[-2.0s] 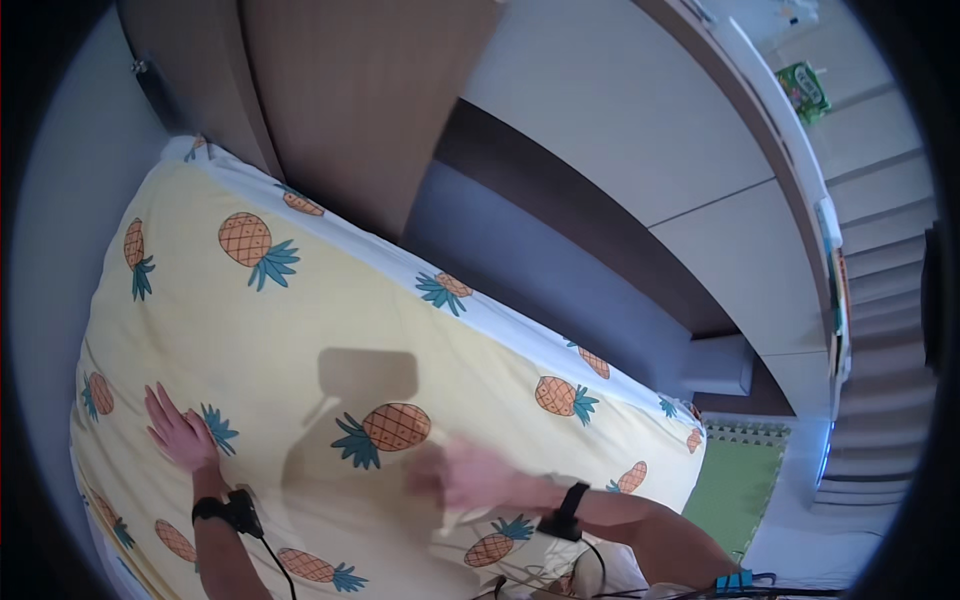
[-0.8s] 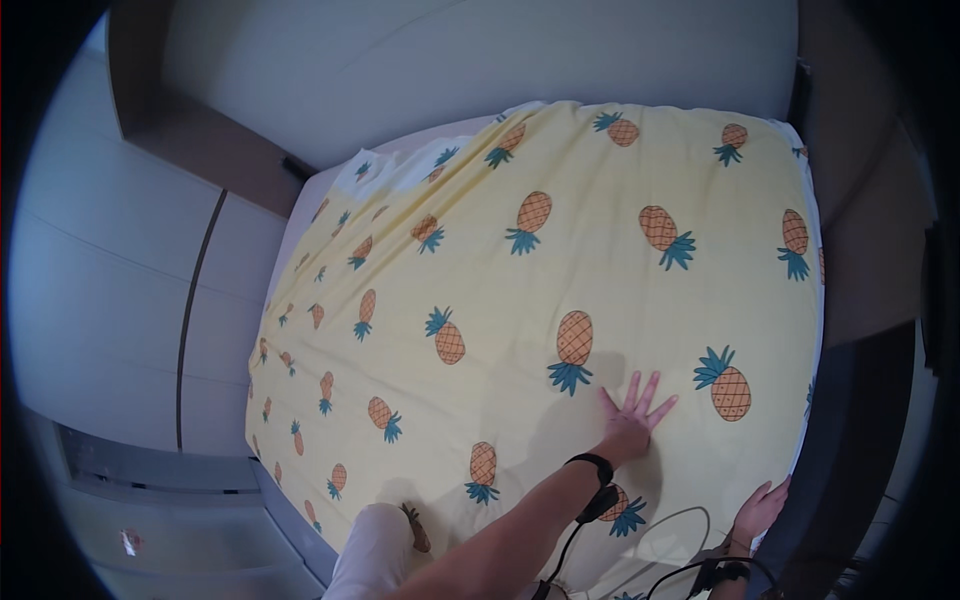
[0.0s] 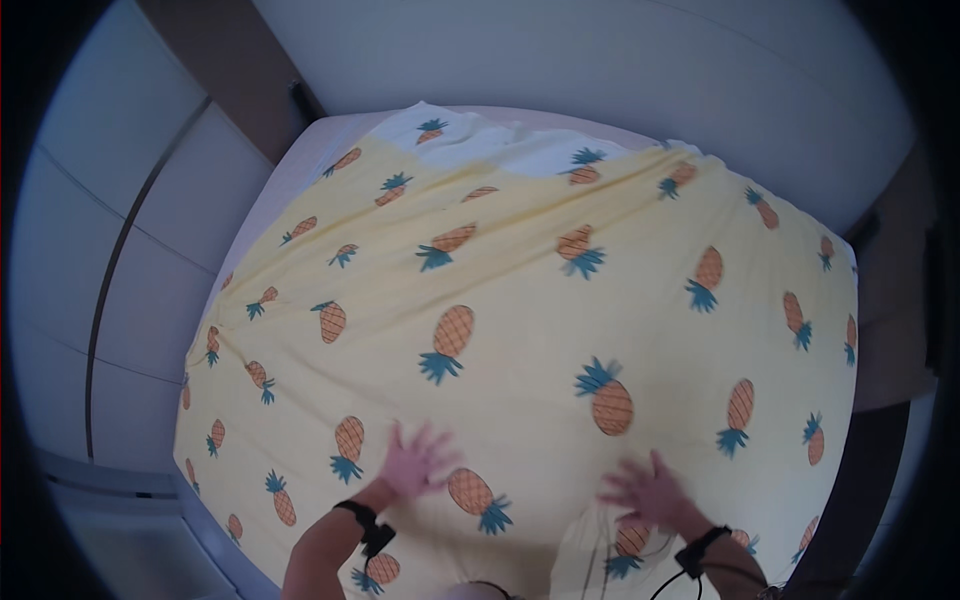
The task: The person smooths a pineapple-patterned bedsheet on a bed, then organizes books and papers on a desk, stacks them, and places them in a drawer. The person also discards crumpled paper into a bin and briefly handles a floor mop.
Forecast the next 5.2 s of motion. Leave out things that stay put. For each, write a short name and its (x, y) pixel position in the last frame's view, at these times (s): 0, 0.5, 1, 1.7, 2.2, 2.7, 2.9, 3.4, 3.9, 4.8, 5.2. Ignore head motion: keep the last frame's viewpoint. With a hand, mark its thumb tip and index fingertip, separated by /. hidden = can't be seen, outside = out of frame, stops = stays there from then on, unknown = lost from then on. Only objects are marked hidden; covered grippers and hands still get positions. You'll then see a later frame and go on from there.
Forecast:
yellow pineapple-patterned bedsheet: (518, 352) (518, 352) (472, 338) (429, 311) (421, 300) (440, 272) (459, 269) (501, 306) (506, 273) (436, 254) (431, 219)
left hand: (446, 481)/(460, 451) (392, 306)/(390, 276) (393, 322)/(398, 294) (383, 300)/(388, 283) (312, 234)/(299, 221) (309, 233)/(299, 229) (310, 239)/(299, 232) (289, 167)/(281, 172) (312, 121)/(313, 126) (320, 128)/(318, 129) (315, 133)/(311, 133)
right hand: (617, 520)/(602, 495) (524, 259)/(529, 225) (444, 169)/(450, 160) (354, 107)/(360, 107) (323, 137)/(325, 132) (319, 145)/(321, 139) (320, 146)/(319, 140) (397, 167)/(420, 144) (427, 121)/(443, 104) (472, 124)/(480, 125) (465, 88)/(470, 86)

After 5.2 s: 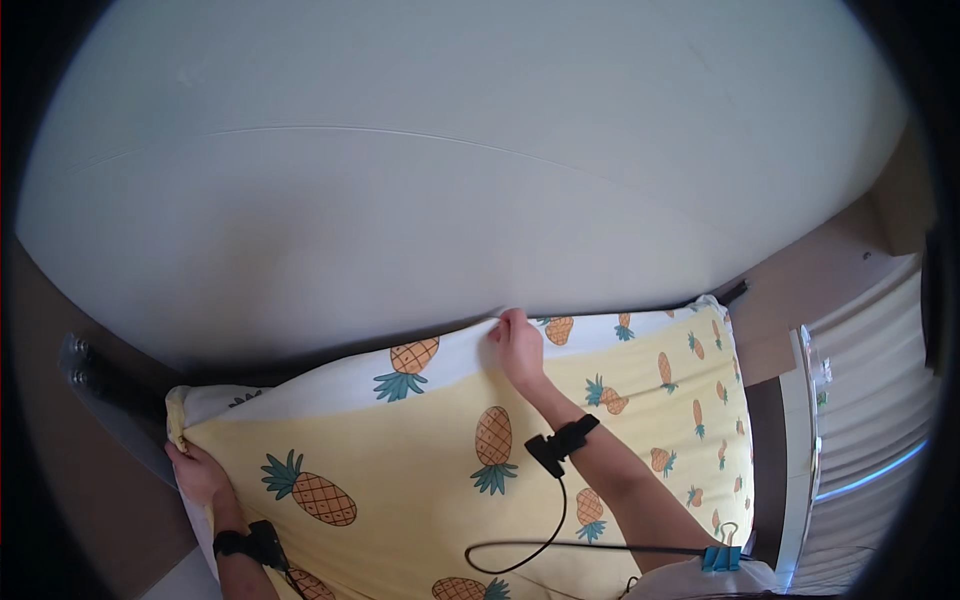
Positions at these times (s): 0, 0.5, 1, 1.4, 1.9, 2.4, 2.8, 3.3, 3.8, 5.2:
yellow pineapple-patterned bedsheet: (518, 495) (513, 499) (530, 491) (537, 488) (524, 499) (516, 499) (515, 495) (517, 502) (546, 493) (546, 493)
left hand: (183, 441)/(169, 436) (186, 440)/(173, 437) (185, 442)/(168, 437) (181, 439)/(164, 434) (189, 439)/(176, 436) (170, 421)/(168, 428) (188, 402)/(185, 379) (189, 403)/(174, 369) outside outside
right hand: (501, 326)/(502, 317) (487, 357)/(485, 348) (513, 343)/(513, 337) (554, 369)/(554, 368) (457, 425)/(451, 387) (429, 434)/(422, 396) (429, 431)/(423, 392) (431, 432)/(424, 394) (424, 410)/(417, 377) outside/(556, 569)

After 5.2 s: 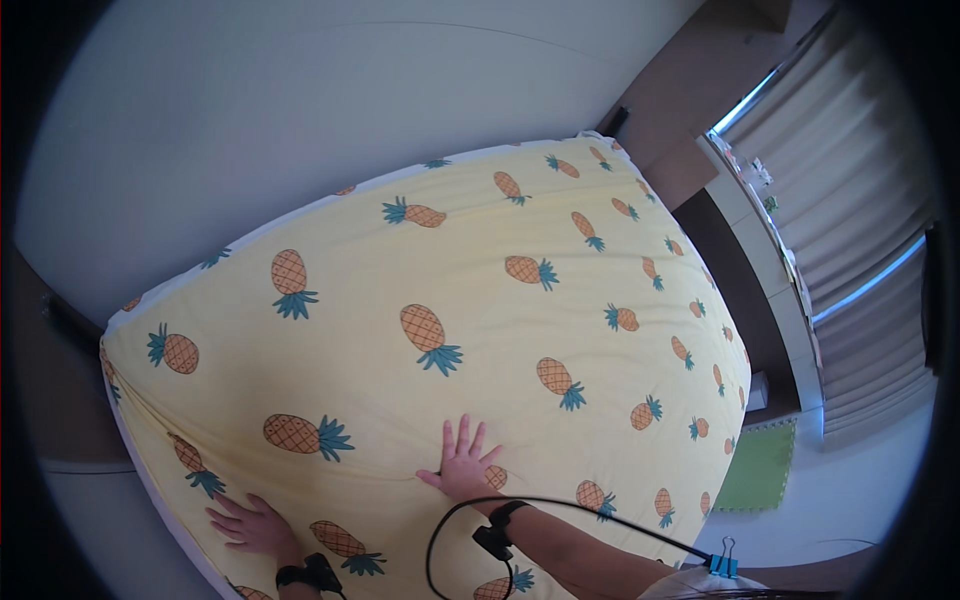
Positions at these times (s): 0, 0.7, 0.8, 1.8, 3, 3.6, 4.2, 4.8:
yellow pineapple-patterned bedsheet: (487, 375) (487, 375) (487, 375) (487, 375) (500, 547) (552, 573) (557, 579) (605, 561)
left hand: (247, 496)/(216, 494) outside outside outside outside outside outside outside
right hand: (420, 472)/(454, 422) (535, 564)/(546, 512) (533, 562)/(544, 510) (548, 568)/(541, 548) outside outside outside outside

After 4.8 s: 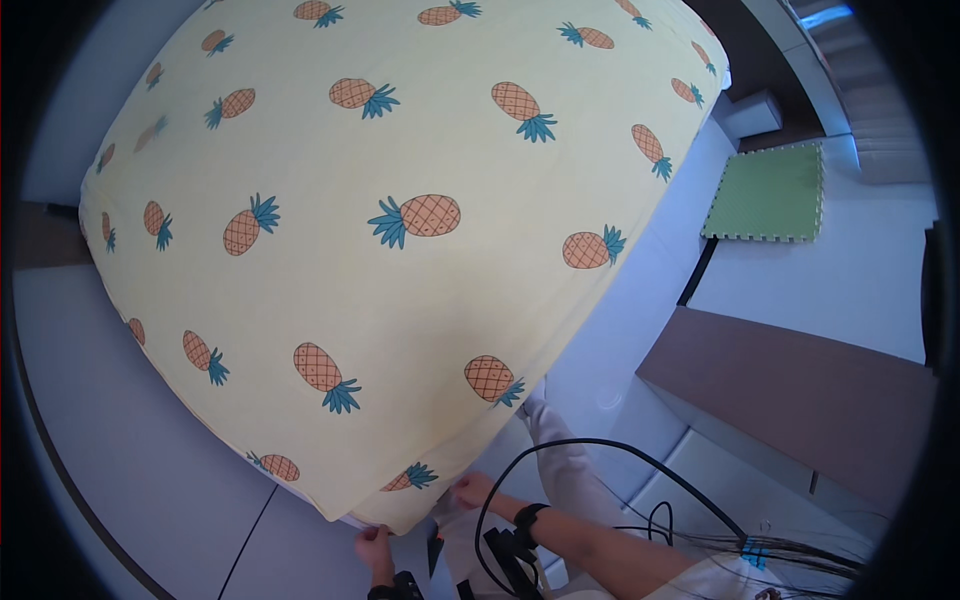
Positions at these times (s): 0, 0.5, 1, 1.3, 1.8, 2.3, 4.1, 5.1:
yellow pineapple-patterned bedsheet: (367, 172) (341, 214) (335, 230) (349, 213) (393, 112) (394, 63) stops
left hand: (382, 526)/(378, 532) (388, 522)/(378, 527) (400, 525)/(394, 527) (407, 537)/(404, 540) (405, 497)/(385, 474) (486, 379)/(480, 361) (686, 78)/(668, 73) outside
right hand: (452, 488)/(456, 492) (486, 470)/(488, 468) (473, 475)/(473, 473) (480, 470)/(483, 469) (513, 442)/(513, 439) (690, 324)/(684, 328) (726, 64)/(718, 58) (666, 9)/(665, 12)

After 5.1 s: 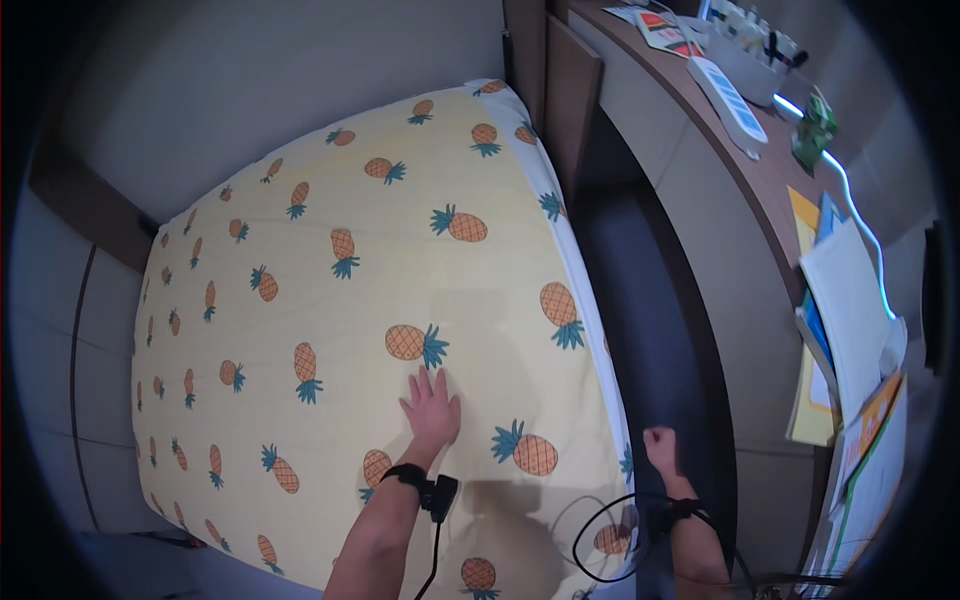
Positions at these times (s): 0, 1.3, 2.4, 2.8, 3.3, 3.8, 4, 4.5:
yellow pineapple-patterned bedsheet: (338, 322) (350, 248) (348, 271) stops
left hand: (456, 406)/(442, 378) (479, 343)/(464, 318) (487, 344)/(474, 325) (483, 339)/(471, 320) (476, 335)/(462, 310) (476, 342)/(461, 318) (478, 346)/(465, 321) (438, 202)/(420, 186)
right hand: (647, 441)/(647, 441) (550, 171)/(557, 170) (496, 164)/(490, 151) (464, 197)/(460, 181) (506, 183)/(524, 161) (505, 189)/(523, 165) unknown

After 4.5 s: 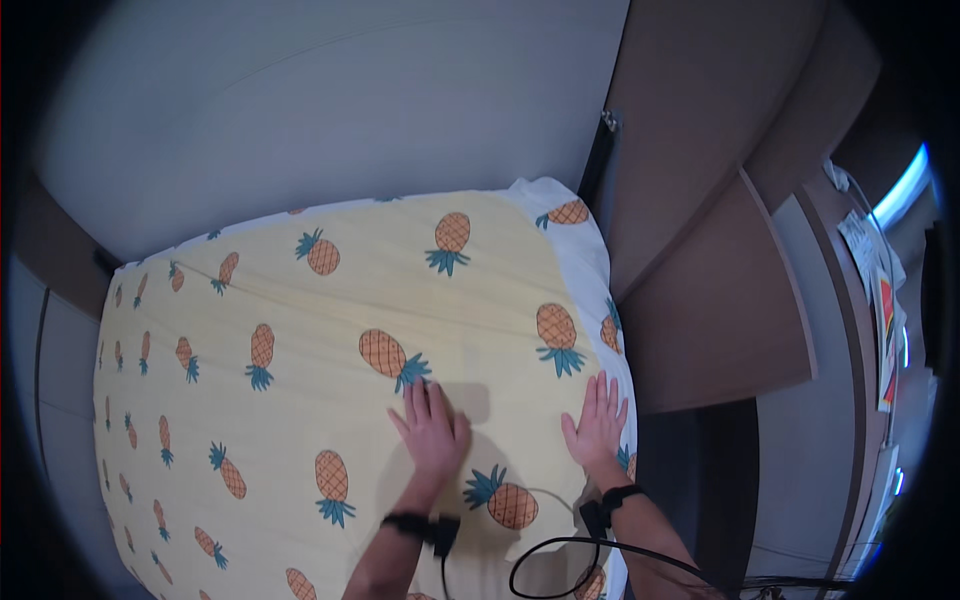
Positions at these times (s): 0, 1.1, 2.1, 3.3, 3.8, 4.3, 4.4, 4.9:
yellow pineapple-patterned bedsheet: (330, 427) (318, 411) (319, 428) stops
left hand: (463, 422)/(438, 390) (466, 371)/(428, 350) (471, 372)/(433, 348) (456, 354)/(427, 322) (469, 380)/(456, 347) outside outside outside
right hand: (567, 417)/(597, 379) (555, 216)/(557, 213) (521, 241)/(519, 211) (577, 476)/(626, 448) (588, 451)/(622, 430) outside outside unknown

